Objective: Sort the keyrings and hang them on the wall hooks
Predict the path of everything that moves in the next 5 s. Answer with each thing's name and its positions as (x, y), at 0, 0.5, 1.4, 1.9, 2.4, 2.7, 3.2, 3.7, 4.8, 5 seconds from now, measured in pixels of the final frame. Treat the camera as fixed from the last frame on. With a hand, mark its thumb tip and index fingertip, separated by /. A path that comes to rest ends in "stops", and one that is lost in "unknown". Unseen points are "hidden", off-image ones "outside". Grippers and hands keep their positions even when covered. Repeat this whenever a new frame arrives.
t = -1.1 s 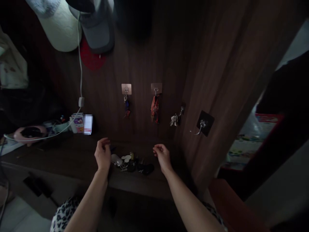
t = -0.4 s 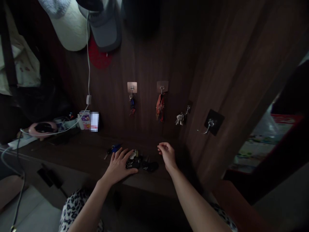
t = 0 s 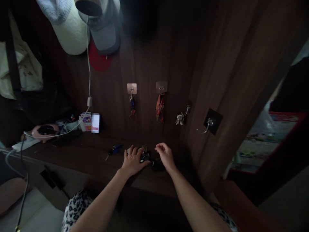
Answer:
left hand: (149, 162)/(144, 149) (149, 150)/(151, 148) (132, 145)/(135, 143) (140, 145)/(143, 143) (148, 147)/(150, 144) (147, 146)/(148, 146) (147, 146)/(147, 147) (146, 145)/(148, 145) (147, 146)/(149, 149) (147, 146)/(149, 149)
right hand: (157, 147)/(157, 147) (153, 149)/(150, 148) (166, 150)/(165, 147) (165, 145)/(163, 145) (156, 146)/(153, 144) (154, 147)/(151, 145) (151, 149)/(150, 147) (166, 131)/(167, 131) (181, 114)/(181, 113) (181, 113)/(180, 113)

